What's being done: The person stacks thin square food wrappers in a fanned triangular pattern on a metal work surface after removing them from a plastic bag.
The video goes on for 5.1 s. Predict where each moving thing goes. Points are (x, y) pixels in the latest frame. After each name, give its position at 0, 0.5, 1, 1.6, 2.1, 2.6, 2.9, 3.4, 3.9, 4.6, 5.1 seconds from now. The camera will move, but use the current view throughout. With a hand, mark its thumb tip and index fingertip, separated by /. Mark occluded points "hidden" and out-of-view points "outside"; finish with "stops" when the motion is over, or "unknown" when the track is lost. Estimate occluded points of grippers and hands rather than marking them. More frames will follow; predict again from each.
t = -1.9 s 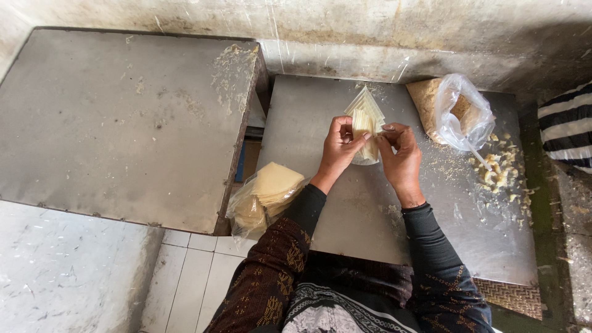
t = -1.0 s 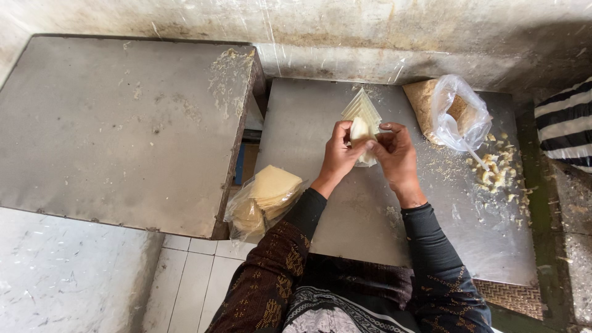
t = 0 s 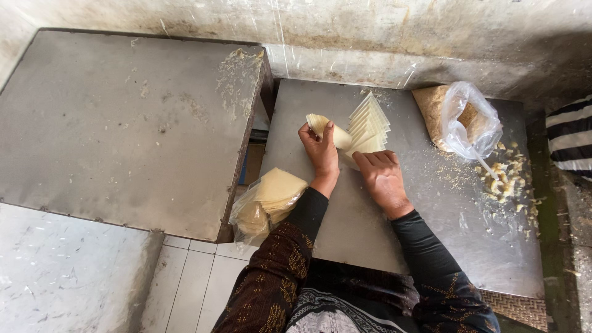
small bunch of pale wrappers: (329, 130) (330, 130) (333, 130) (365, 136) (365, 140) (335, 128) (334, 128) (334, 128) (334, 128) (350, 131) (375, 138)
thin pale wrapper: (364, 151) (362, 149) (363, 151) (364, 164) (364, 164) hidden hidden hidden hidden hidden hidden
thin pale wrapper: hidden hidden hidden hidden (381, 142) (362, 148) (360, 155) (360, 157) (359, 157) (363, 166) (363, 166)
left hand: (330, 124)/(316, 123) (330, 124)/(317, 122) (331, 125)/(321, 121) (367, 139)/(364, 137) (364, 135)/(360, 131) (326, 123)/(321, 123) (326, 123)/(321, 122) (327, 123)/(323, 122) (327, 122)/(323, 122) (345, 128)/(343, 126) (373, 143)/(371, 138)
right hand: (362, 166)/(356, 154) (358, 172)/(351, 161) (357, 172)/(353, 162) (368, 153)/(382, 137) (387, 147)/(388, 138) (364, 159)/(363, 154) (365, 169)/(361, 164) (365, 173)/(360, 168) (367, 174)/(361, 166) (380, 155)/(384, 146) (380, 155)/(389, 142)

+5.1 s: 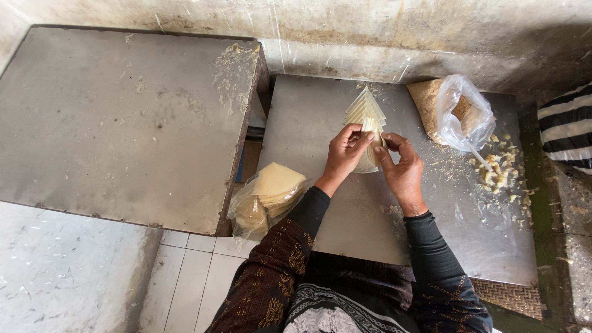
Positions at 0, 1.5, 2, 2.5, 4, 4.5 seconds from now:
small bunch of pale wrappers: (372, 131) (333, 124) (341, 126) (368, 134) (369, 137) (363, 135)
left hand: (371, 137)/(368, 132) (332, 119)/(324, 118) (338, 120)/(332, 118) (370, 137)/(370, 133) (374, 138)/(371, 139) (359, 130)/(358, 127)
right hand: (377, 148)/(386, 135) (358, 171)/(353, 168) (358, 166)/(359, 155) (373, 151)/(385, 137) (384, 149)/(384, 144) (398, 141)/(401, 138)

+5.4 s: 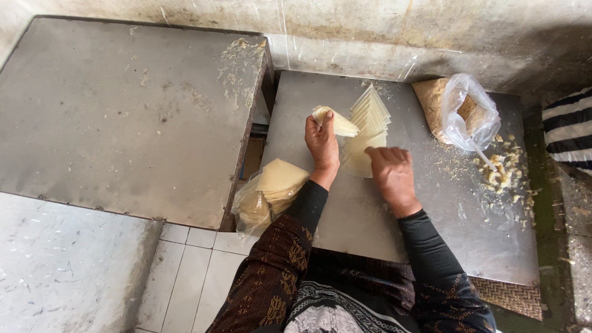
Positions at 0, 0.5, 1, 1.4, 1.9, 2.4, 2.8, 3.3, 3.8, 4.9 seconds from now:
small bunch of pale wrappers: (337, 121) (335, 120) (336, 121) (337, 121) (363, 127) (360, 129) (349, 126) (345, 126) stops
thin pale wrapper: (365, 151) (362, 159) (362, 159) (361, 159) (363, 169) (363, 169) (363, 169) (363, 169) hidden hidden
thin pale wrapper: hidden hidden hidden hidden hidden (396, 134) (391, 141) (419, 138) (364, 163) (364, 166)
left hand: (329, 113)/(328, 116) (329, 113)/(327, 117) (330, 113)/(328, 118) (331, 113)/(329, 118) (369, 132)/(367, 130) (354, 123)/(354, 121) (343, 117)/(341, 118) (338, 116)/(336, 119) stops
right hand: (376, 151)/(367, 148) (362, 181)/(354, 167) (360, 183)/(353, 172) (356, 180)/(351, 166) (372, 143)/(382, 127) (405, 138)/(405, 134) (400, 147)/(399, 142) (426, 140)/(425, 134) (365, 184)/(361, 175) (360, 189)/(355, 176)

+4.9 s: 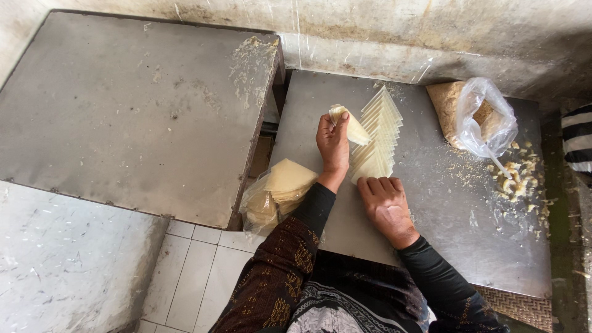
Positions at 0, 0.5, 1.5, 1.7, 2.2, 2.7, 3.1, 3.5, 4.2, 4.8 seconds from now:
small bunch of pale wrappers: (352, 126) (361, 128) (381, 151) (369, 168) (342, 186) (338, 189) stops
thin pale wrapper: hidden hidden (396, 146) (384, 163) (402, 156) (369, 183) (369, 185) stops
left hand: (345, 115)/(343, 119) (357, 119)/(356, 118) (383, 147)/(380, 146) (371, 165)/(369, 161) (336, 183)/(339, 176) (335, 183)/(335, 178) (335, 184)/(335, 178) (335, 183)/(335, 178) (342, 187)/(342, 179) (348, 193)/(343, 181)
right hand: (367, 192)/(362, 179) (388, 159)/(389, 153) (398, 152)/(398, 144) (384, 168)/(384, 160) (399, 164)/(398, 159) (369, 194)/(363, 184) (365, 199)/(360, 189) (362, 198)/(359, 190) (347, 205)/(358, 186) (358, 197)/(358, 187)

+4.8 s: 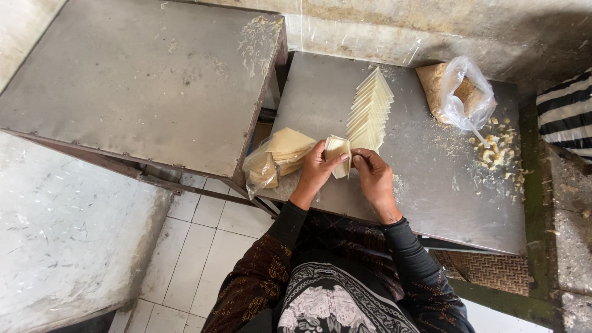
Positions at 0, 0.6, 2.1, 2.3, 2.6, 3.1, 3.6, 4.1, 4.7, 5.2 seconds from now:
thin pale wrapper: hidden (378, 144) (361, 148) (361, 148) (361, 148) (363, 142) (363, 142) hidden hidden hidden
thin pale wrapper: hidden hidden hidden hidden hidden hidden hidden (357, 159) (363, 149) (362, 152)
left hand: (345, 154)/(341, 146) (335, 147)/(334, 143) (333, 145)/(332, 140) (333, 145)/(332, 140) (333, 146)/(332, 143) (330, 148)/(340, 144) (339, 154)/(341, 154) (339, 152)/(341, 155) (331, 148)/(330, 144) (328, 146)/(327, 142)
right hand: (354, 159)/(354, 151) (386, 146)/(384, 141) (355, 170)/(350, 158) (355, 170)/(349, 159) (354, 170)/(350, 158) (354, 160)/(360, 149) (348, 162)/(354, 149) (359, 159)/(357, 152) (362, 165)/(357, 155) (356, 172)/(351, 159)

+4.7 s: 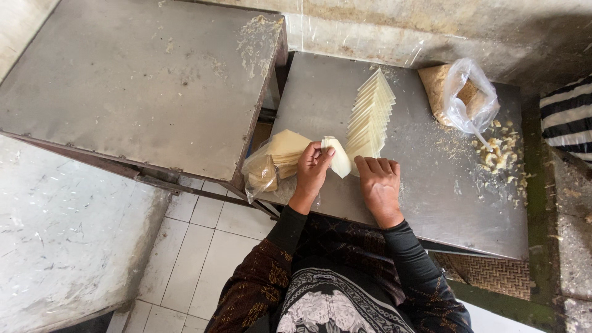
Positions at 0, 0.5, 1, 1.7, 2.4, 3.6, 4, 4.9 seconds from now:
thin pale wrapper: (364, 152) (364, 155) (364, 158) (359, 165) hidden hidden hidden hidden
thin pale wrapper: hidden hidden hidden hidden (369, 159) (361, 166) (357, 170) (357, 170)
left hand: (332, 151)/(331, 147) (329, 148)/(329, 145) (329, 148)/(329, 145) (342, 157)/(343, 151) (338, 156)/(335, 148) (331, 152)/(327, 145) (332, 152)/(329, 146) (342, 157)/(337, 148)
right hand: (364, 168)/(359, 158) (358, 175)/(352, 162) (354, 178)/(352, 169) (338, 171)/(356, 149) (373, 158)/(372, 153) (351, 186)/(347, 171) (364, 175)/(361, 171) (344, 170)/(351, 156)

